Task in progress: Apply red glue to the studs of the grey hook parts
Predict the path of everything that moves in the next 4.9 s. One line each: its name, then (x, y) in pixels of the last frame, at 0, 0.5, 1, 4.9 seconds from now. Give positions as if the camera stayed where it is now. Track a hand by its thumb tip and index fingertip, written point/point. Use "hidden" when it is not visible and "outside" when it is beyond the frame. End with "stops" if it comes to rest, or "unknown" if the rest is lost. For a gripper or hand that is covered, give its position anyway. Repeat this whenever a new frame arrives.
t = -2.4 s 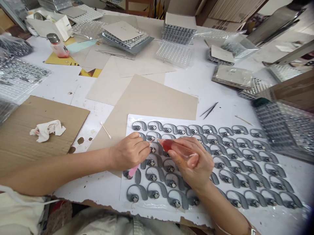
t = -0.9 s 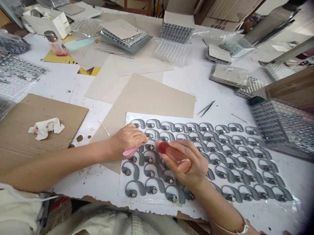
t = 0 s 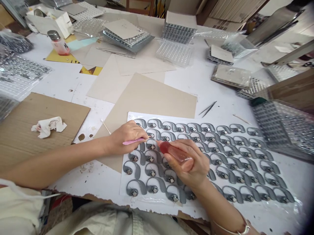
red glue squeeze bottle: (175, 153) (174, 153) (172, 154) (221, 158)
pink-handled applicator tool: (134, 141) (134, 136) (135, 134) (139, 172)
left hand: (146, 139)/(146, 141) (148, 138)/(146, 139) (146, 137)/(146, 138) (147, 163)/(148, 163)
right hand: (166, 152)/(171, 145) (164, 152)/(169, 144) (162, 153)/(168, 144) (208, 159)/(208, 153)

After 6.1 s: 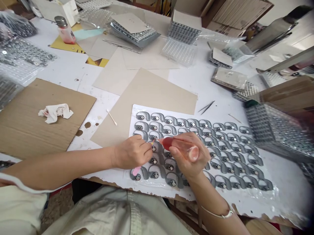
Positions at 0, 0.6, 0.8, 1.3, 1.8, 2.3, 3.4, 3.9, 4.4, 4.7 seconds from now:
pink-handled applicator tool: (143, 159) (143, 159) (143, 159) (142, 159) (143, 158) (142, 158) (142, 157) (142, 156) (139, 149) (138, 143)
left hand: (153, 149)/(146, 153) (152, 149)/(145, 153) (152, 149)/(145, 153) (152, 148)/(146, 153) (150, 148)/(145, 153) (151, 148)/(145, 152) (149, 147)/(147, 151) (148, 146)/(146, 151) (148, 145)/(149, 146) (148, 143)/(148, 145)
right hand: (169, 145)/(175, 139) (167, 144)/(172, 139) (167, 143)/(172, 140) (169, 142)/(174, 140) (169, 142)/(176, 140) (175, 143)/(180, 141) (172, 144)/(177, 144) stops

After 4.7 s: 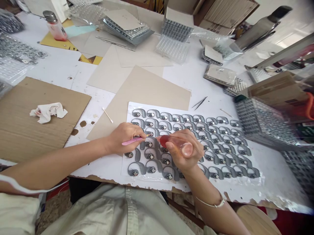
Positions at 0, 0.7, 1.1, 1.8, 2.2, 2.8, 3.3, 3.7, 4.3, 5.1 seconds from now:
red glue squeeze bottle: (175, 144) (173, 144) (172, 145) (208, 141) (249, 152) (181, 158) (172, 155) (172, 154) (174, 154) (175, 154)
pink-handled applicator tool: (134, 140) (134, 137) (134, 137) (133, 139) (131, 143) (134, 164) stops
left hand: (144, 138)/(145, 140) (144, 138)/(144, 138) (144, 138)/(144, 138) (144, 139)/(144, 139) (144, 142)/(145, 143) (144, 156)/(140, 159) (144, 156)/(138, 160) stops
right hand: (166, 140)/(171, 139) (165, 142)/(169, 139) (163, 142)/(168, 139) (215, 137)/(203, 139) (259, 150)/(235, 147) (171, 153)/(179, 149) (162, 150)/(170, 146) (163, 150)/(170, 147) (164, 149)/(171, 147) (167, 148)/(173, 149)

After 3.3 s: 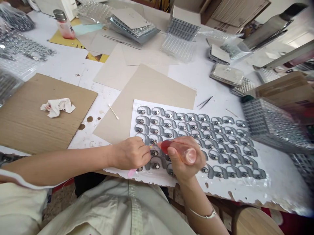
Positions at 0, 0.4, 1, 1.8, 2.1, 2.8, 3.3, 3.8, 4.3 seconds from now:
red glue squeeze bottle: (178, 151) (178, 150) (180, 150) (181, 150) (185, 152) (183, 152) (184, 154) stops
pink-handled applicator tool: (139, 161) (139, 161) (139, 161) (140, 160) (139, 159) (138, 158) (138, 157) stops
left hand: (149, 152)/(143, 156) (150, 153)/(143, 156) (150, 151)/(142, 156) (150, 151)/(143, 155) (150, 151)/(146, 154) (149, 151)/(146, 153) stops
right hand: (168, 146)/(176, 143) (169, 146)/(176, 143) (170, 145)/(177, 144) (173, 145)/(179, 145) (175, 146)/(181, 147) (174, 146)/(181, 146) (174, 148)/(181, 149) stops

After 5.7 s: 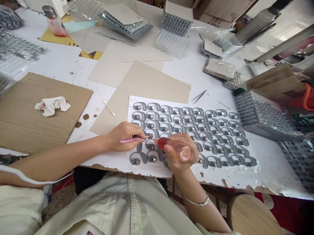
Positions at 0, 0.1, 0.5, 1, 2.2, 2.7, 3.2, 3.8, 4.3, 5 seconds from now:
red glue squeeze bottle: (173, 148) (173, 148) (173, 147) (233, 148) (176, 157) (176, 157) (177, 156) (179, 156) (182, 157) (182, 158)
pink-handled applicator tool: (133, 140) (133, 139) (133, 139) (129, 133) (142, 178) (143, 178) (143, 179) (143, 179) (142, 178) (141, 177)
left hand: (142, 139)/(144, 140) (143, 139)/(144, 140) (143, 139)/(144, 140) (144, 137)/(143, 137) (148, 164)/(147, 167) (148, 164)/(147, 168) (149, 163)/(147, 167) (150, 164)/(148, 166) (149, 165)/(148, 167) (146, 163)/(146, 167)
right hand: (164, 144)/(171, 141) (164, 144)/(171, 141) (163, 144)/(170, 140) (253, 145)/(229, 150) (167, 155)/(173, 151) (167, 154)/(174, 151) (167, 154)/(174, 150) (171, 152)/(177, 152) (174, 153)/(179, 152) (173, 155)/(179, 154)

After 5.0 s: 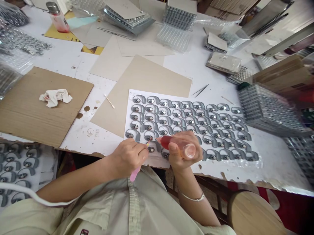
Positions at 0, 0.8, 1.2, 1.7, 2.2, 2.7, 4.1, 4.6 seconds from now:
red glue squeeze bottle: (178, 146) (180, 149) (178, 148) (177, 149) (175, 150) (176, 151) (217, 154) (192, 150)
pink-handled applicator tool: (138, 164) (137, 160) (134, 156) (130, 146) (130, 143) (130, 141) (130, 166) (137, 178)
left hand: (143, 151)/(143, 156) (141, 149)/(144, 153) (143, 148)/(144, 151) (143, 144)/(142, 145) (143, 143)/(142, 144) (142, 143)/(142, 142) (143, 158)/(146, 158) (144, 164)/(149, 167)
right hand: (170, 142)/(175, 142) (171, 146)/(177, 145) (169, 144)/(175, 144) (168, 145)/(174, 145) (165, 147)/(172, 145) (167, 148)/(174, 145) (238, 158)/(209, 148) (190, 152)/(189, 138)

